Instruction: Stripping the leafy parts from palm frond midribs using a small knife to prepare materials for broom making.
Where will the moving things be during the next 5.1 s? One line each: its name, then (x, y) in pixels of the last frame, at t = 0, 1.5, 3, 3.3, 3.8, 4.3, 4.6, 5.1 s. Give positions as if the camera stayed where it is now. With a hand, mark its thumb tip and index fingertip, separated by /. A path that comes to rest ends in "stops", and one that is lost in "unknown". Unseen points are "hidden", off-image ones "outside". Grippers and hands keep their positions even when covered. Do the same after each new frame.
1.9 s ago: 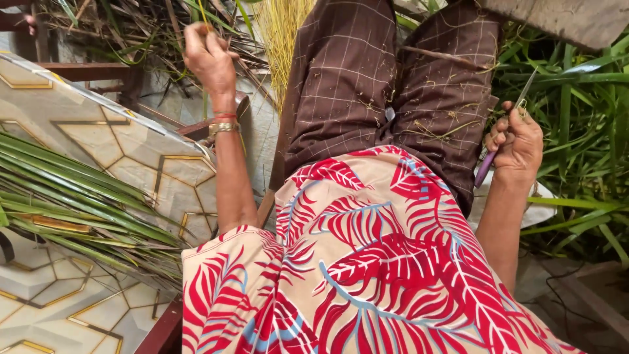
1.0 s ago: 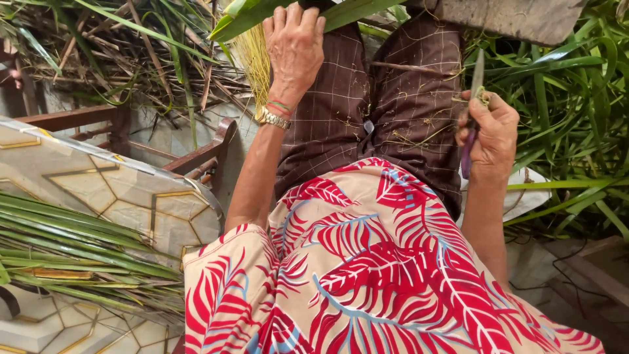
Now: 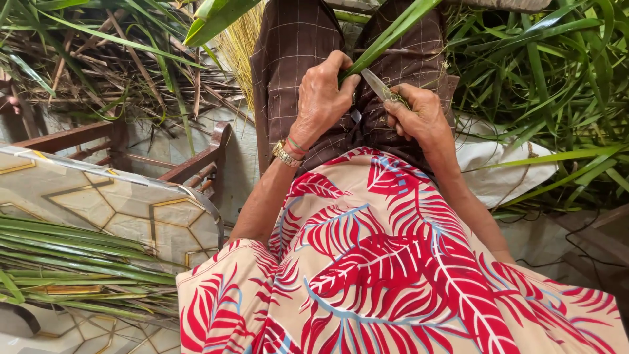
small knife with purple handle: (393, 101) (402, 105) (458, 100) (502, 83) (525, 86) (435, 113) (462, 96) (502, 85)
palm leaflet with yellow midrib: (398, 29) (417, 39) (486, 51) (437, 22) (479, 48) (473, 52) (461, 68) (434, 78)
left hand: (356, 77)/(348, 71) (366, 66)/(361, 74) (436, 86)/(438, 89) (446, 70)/(452, 72) (429, 87)/(430, 92) (424, 92)/(428, 102) (398, 115)/(395, 126) (305, 137)/(298, 145)
right hand: (387, 103)/(383, 104) (396, 104)/(391, 104) (456, 73)/(459, 75) (496, 65)/(497, 69) (519, 80)/(530, 63) (427, 113)/(435, 86) (461, 79)/(466, 52) (519, 48)/(529, 38)

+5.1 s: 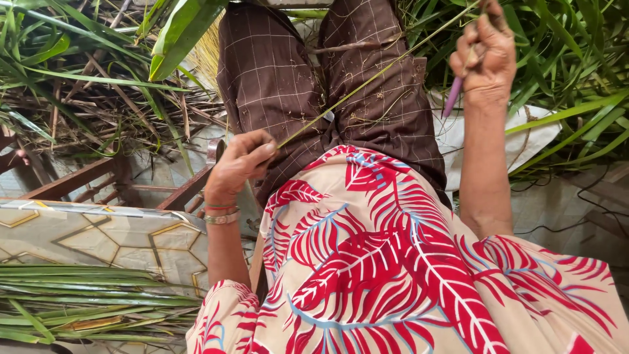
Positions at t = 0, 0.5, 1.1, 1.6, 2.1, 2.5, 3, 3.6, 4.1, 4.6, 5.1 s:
small knife with purple handle: (470, 57) (456, 76) (377, 106) (405, 77) (462, 61) (502, 48) (403, 89) (428, 69) (471, 56) (510, 47) (400, 96)
palm leaflet with yellow midrib: (393, 65) (374, 54) (408, 33) (401, 42) (400, 57) (385, 68) (404, 38) (414, 52) (394, 63) (339, 51) (410, 48)
left hand: (275, 147)/(270, 156) (291, 119)/(291, 124) (355, 86)/(358, 87) (345, 105)/(345, 112) (305, 123)/(305, 128) (258, 137)/(255, 138) (334, 92)/(334, 96) (330, 114)/(328, 119) (274, 135)/(272, 140) (264, 129)/(264, 135) (352, 107)/(350, 117)
right hand: (480, 16)/(487, 4) (445, 60)/(446, 30) (368, 103)/(371, 82) (399, 62)/(397, 47) (469, 17)/(466, 7) (525, 1)/(526, 10) (395, 89)/(392, 63) (424, 46)/(416, 43) (475, 15)/(465, 16) outside/(530, 12) (391, 83)/(387, 69)

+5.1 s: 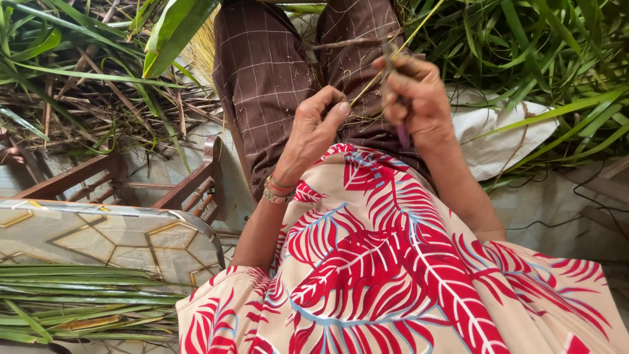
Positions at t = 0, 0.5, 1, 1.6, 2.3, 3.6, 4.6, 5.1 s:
small knife with purple handle: (395, 93) (408, 68) (440, 57) (499, 37) (360, 86) (449, 58) (459, 62) (398, 91)
palm leaflet with yellow midrib: (405, 44) (409, 38) (380, 65) (64, 37) (305, 50) (338, 112) (343, 115) (367, 87)
left hand: (346, 105)/(345, 115) (349, 100)/(349, 105) (275, 141)/(277, 144) (154, 85)/(162, 91) (296, 52)/(290, 47) (359, 102)/(358, 105) (364, 104)/(364, 110) (374, 89)/(372, 97)
right hand: (386, 80)/(381, 66) (401, 59)/(406, 49) (441, 23)/(440, 15) outside (354, 79)/(348, 51) (443, 33)/(439, 25) (474, 23)/(460, 27) (391, 89)/(380, 74)

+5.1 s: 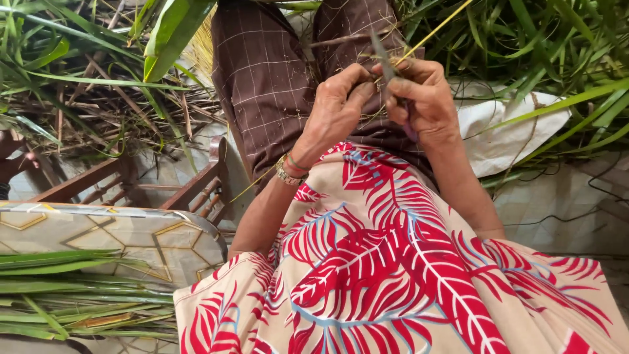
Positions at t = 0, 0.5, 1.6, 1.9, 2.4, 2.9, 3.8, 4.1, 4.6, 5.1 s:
small knife with purple handle: (395, 87) (471, 50) (515, 30) (465, 39) (446, 48) (428, 60) (337, 80) (330, 90) stops
palm leaflet with yellow midrib: (364, 84) (351, 110) (330, 102) (219, 61) (151, 113) hidden hidden hidden hidden hidden
palm leaflet with yellow midrib: hidden hidden hidden hidden hidden hidden (285, 7) (298, 11) (306, 12) (306, 12)
left hand: (371, 86)/(369, 94) (357, 107)/(358, 118) (336, 99)/(337, 111) (220, 67)/(217, 60) (179, 127)/(178, 122) (185, 73)/(170, 69) (259, 52)/(249, 42) (269, 54)/(269, 54) (280, 53)/(278, 59) (282, 50)/(281, 58)
right hand: (388, 85)/(377, 70) (486, 36)/(471, 7) outside (463, 17)/(462, 17) (443, 30)/(441, 29) (418, 47)/(422, 42) (336, 78)/(328, 76) (324, 85)/(322, 89) (328, 89)/(326, 93) (328, 85)/(329, 90)

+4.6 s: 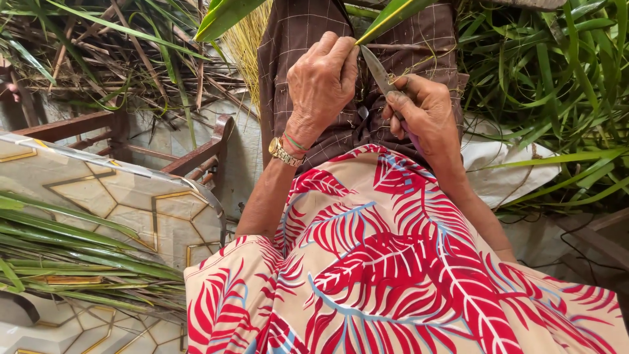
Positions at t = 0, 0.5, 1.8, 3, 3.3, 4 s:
small knife with purple handle: (392, 95) (394, 91) (615, 108) (519, 86) (544, 104) (448, 107)
palm leaflet with yellow midrib: (395, 14) (396, 13) (464, 5) (497, 11) (474, 8) (499, 43)
left hand: (356, 47)/(350, 52) (360, 44)/(354, 51) (288, 47)/(295, 58) (481, 56)/(486, 49) (456, 32)/(464, 30) (443, 80)/(441, 92)
right hand: (389, 93)/(385, 97) (391, 89)/(391, 94) outside (520, 63)/(525, 93) (558, 73)/(557, 84) (447, 105)/(451, 81)

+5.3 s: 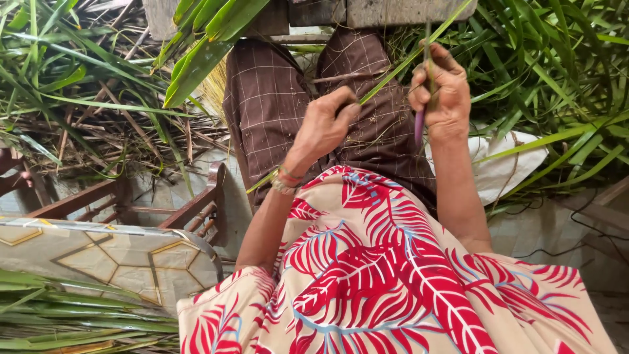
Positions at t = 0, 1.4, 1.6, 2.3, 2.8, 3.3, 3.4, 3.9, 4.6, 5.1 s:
small knife with purple handle: (425, 84) (436, 84) (385, 119) (380, 124) (377, 111) (433, 80) (452, 76) (454, 80) (516, 69) (505, 59)
palm leaflet with yellow midrib: (408, 61) (418, 66) (411, 40) (460, 44) (442, 48) (410, 67) (404, 70) (403, 81) (379, 68) (388, 47)
left hand: (355, 107)/(354, 115) (354, 111)/(360, 121) (356, 102)/(360, 99) (358, 106)/(363, 102) (355, 102)/(365, 94) (340, 114)/(345, 111) (329, 115)/(329, 117) (353, 108)/(352, 112) (258, 119)/(262, 122) (334, 91)/(336, 98)
right hand: (423, 63)/(424, 44) (433, 68)/(443, 56) (382, 115)/(383, 87) (375, 112)/(375, 94) (375, 99)/(380, 87) (437, 61)/(430, 48) (460, 52)/(459, 38) (461, 58)/(458, 43) (540, 33)/(541, 37) (513, 48)/(514, 35)

